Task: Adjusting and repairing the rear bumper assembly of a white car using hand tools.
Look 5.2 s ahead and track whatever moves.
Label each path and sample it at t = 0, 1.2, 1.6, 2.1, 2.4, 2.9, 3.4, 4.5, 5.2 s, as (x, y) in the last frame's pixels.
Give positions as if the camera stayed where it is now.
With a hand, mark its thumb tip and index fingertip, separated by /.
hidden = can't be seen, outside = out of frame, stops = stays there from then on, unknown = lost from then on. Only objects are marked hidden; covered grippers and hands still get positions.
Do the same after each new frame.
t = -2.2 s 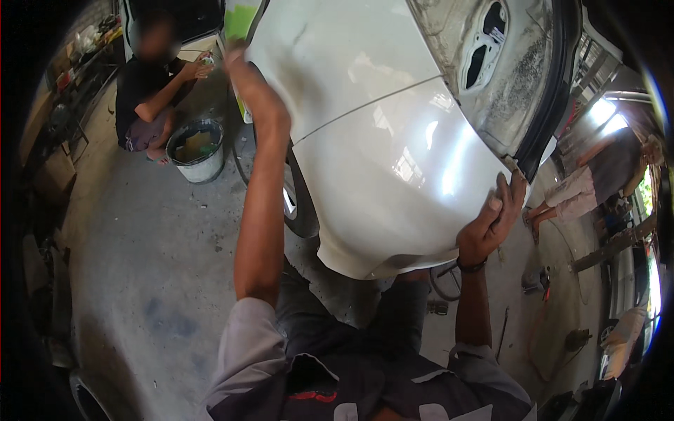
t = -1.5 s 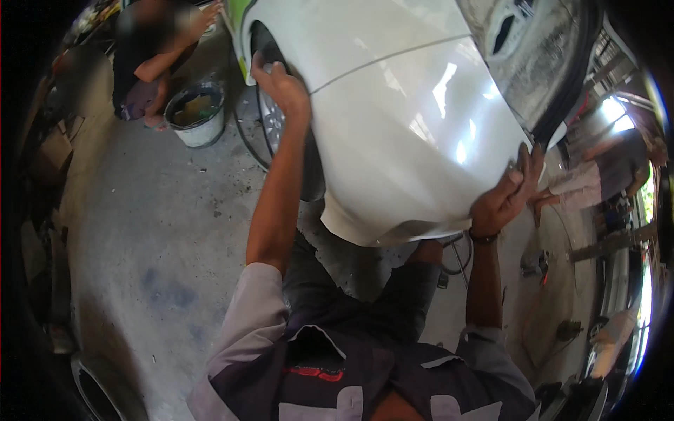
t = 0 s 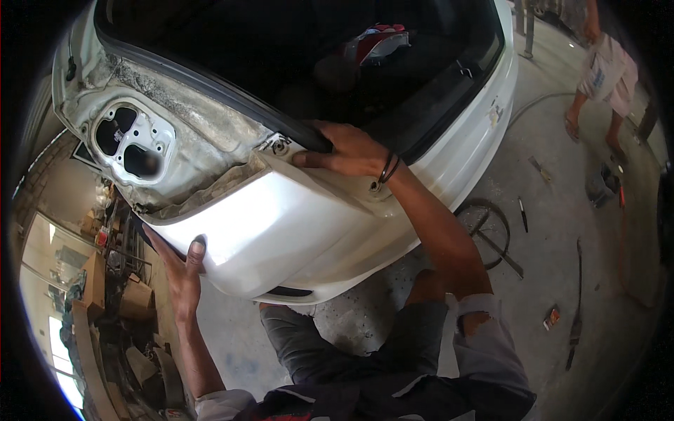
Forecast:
white rear bumper: (353, 232) (350, 246) (348, 245) (347, 246) (348, 248) (348, 250) (352, 242) (354, 246) (355, 247)
left hand: (200, 241)/(146, 223) (275, 196)/(257, 138) (276, 201)/(261, 137) (277, 198)/(261, 138) (278, 193)/(258, 136) (280, 195)/(259, 132) (282, 196)/(258, 132) (283, 197)/(253, 139) (284, 198)/(259, 132)
right hand: (296, 165)/(305, 127) (311, 164)/(295, 138) (315, 159)/(296, 136) (328, 156)/(297, 136) (328, 152)/(299, 135) (320, 155)/(321, 127) (295, 145)/(299, 104) (290, 142)/(271, 131) (294, 142)/(304, 98)

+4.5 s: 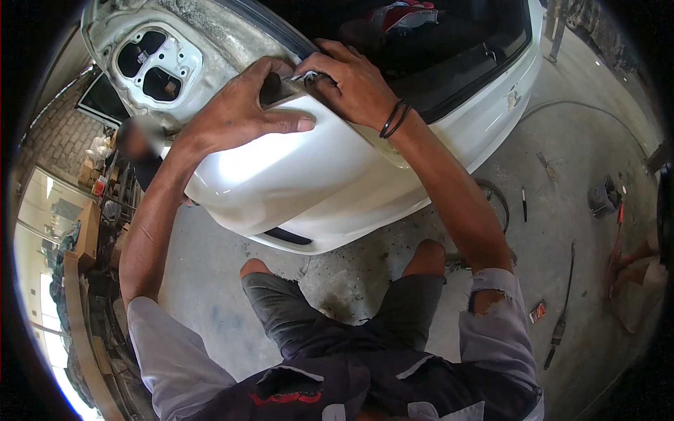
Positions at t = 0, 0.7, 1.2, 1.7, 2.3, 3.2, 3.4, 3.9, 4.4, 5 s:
white rear bumper: (369, 189) (367, 188) (369, 185) (365, 186) (363, 186) (388, 185) (398, 178) (401, 178) (390, 172) (443, 152)
left hand: (307, 127)/(282, 73) (308, 128)/(289, 67) (308, 125)/(285, 68) (305, 124)/(289, 68) (312, 109)/(298, 60) (318, 115)/(316, 78) (323, 120)/(321, 86) (320, 130)/(315, 103) (293, 119)/(284, 74) (225, 88)/(220, 77)
right hand: (318, 82)/(302, 68) (322, 83)/(338, 44) (334, 98)/(344, 59) (348, 99)/(349, 71) (377, 129)/(371, 107) (373, 294)/(370, 285) (372, 300)/(372, 291) (380, 305)/(382, 295) (512, 317)/(515, 313) (475, 338)/(494, 337)

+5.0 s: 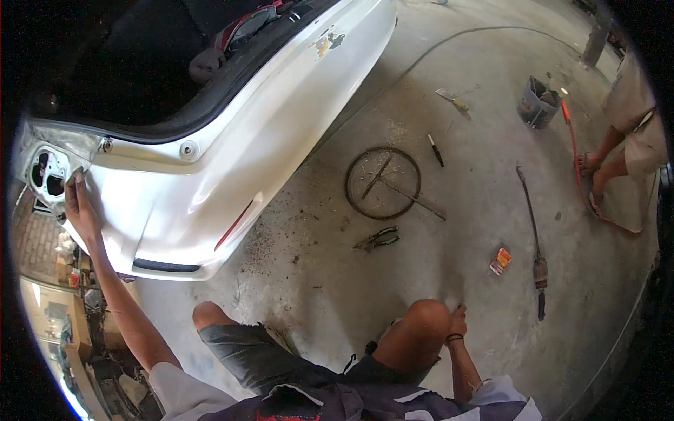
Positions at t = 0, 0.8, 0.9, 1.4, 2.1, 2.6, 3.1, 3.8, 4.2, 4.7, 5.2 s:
left hand: (77, 178)/(79, 169) (231, 87)/(221, 63) (241, 84)/(234, 58) (236, 72)/(234, 62) (212, 71)/(215, 66) (207, 80)/(209, 74) (245, 86)/(242, 55) unknown
right hand: (438, 313)/(464, 305) (444, 315)/(451, 306) (445, 316)/(451, 308) (443, 318)/(446, 311) (442, 319)/(445, 311) (445, 316)/(450, 309) (444, 316)/(449, 309) (444, 316)/(447, 310) (445, 315)/(448, 309) (446, 315)/(458, 304) (452, 256)/(455, 244)

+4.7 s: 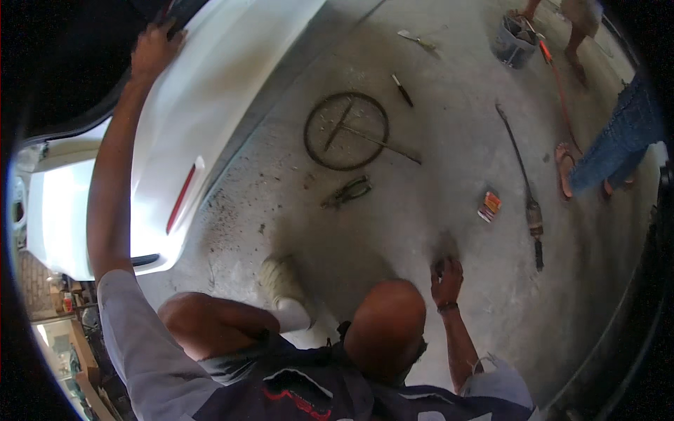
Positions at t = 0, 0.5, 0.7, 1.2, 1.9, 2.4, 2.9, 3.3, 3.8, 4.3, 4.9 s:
black rubber trunk seal: (184, 15) (184, 15) (184, 15) (184, 15) outside (193, 4) (200, 0) outside outside outside outside
left hand: (180, 34)/(171, 21) (197, 20)/(189, 18) (197, 22)/(191, 20) (187, 27)/(176, 22) (195, 28)/(177, 24) (197, 26)/(187, 21) (194, 25)/(185, 19) (199, 18)/(195, 13) outside outside outside
right hand: (435, 271)/(446, 257) (434, 203)/(436, 190) (416, 120)/(417, 109) outside (219, 7)/outside (213, 6)/outside outside (215, 2)/outside outside outside outside

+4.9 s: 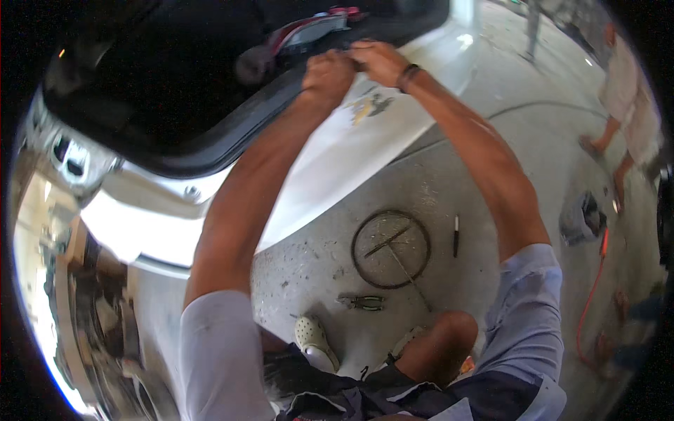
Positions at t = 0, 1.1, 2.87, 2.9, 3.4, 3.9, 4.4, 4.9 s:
black rubber trunk seal: (356, 66) (281, 118) (269, 101) (269, 103) (268, 95) (260, 104) (277, 103) (278, 104)
white rear bumper: (326, 158) (326, 158) (309, 153) (307, 153) (300, 151) (300, 157) (307, 157) (308, 160)
left hand: (338, 77)/(337, 65) (184, 254)/(173, 251) (208, 248)/(216, 233) (208, 248)/(216, 233) (199, 258)/(206, 246) (205, 252)/(211, 242) (215, 246)/(221, 237) (226, 246)/(231, 240)
right hand: (363, 64)/(346, 57) (294, 110)/(298, 71) (190, 177)/(192, 164) (191, 176)/(192, 164) (182, 177)/(184, 163) (183, 177)/(184, 164) (192, 179)/(193, 162) (193, 174)/(193, 156)

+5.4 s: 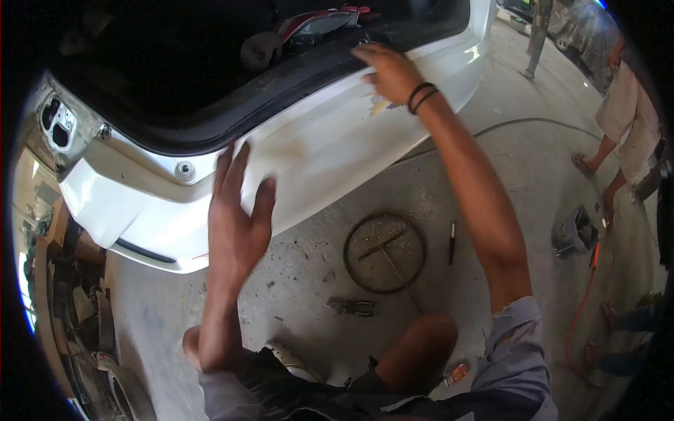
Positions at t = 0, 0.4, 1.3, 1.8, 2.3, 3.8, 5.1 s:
metal T-handle socket wrench: (396, 269) (396, 269) (396, 269) (396, 269) (396, 269) (396, 269) (415, 262)
black rubber trunk seal: (316, 86) (381, 62) (391, 56) (389, 63) (378, 62) (334, 103) (316, 111)
left hand: (272, 177)/(247, 142) (367, 73)/(363, 67) (375, 60)/(365, 52) (373, 68)/(367, 51) (357, 74)/(355, 59) (294, 142)/(286, 120) (310, 169)/(272, 124)
right hand: (356, 77)/(345, 50) (392, 63)/(379, 54) (399, 56)/(388, 51) (398, 56)/(389, 53) (385, 63)/(373, 49) (383, 79)/(373, 68) (437, 288)/(439, 282)

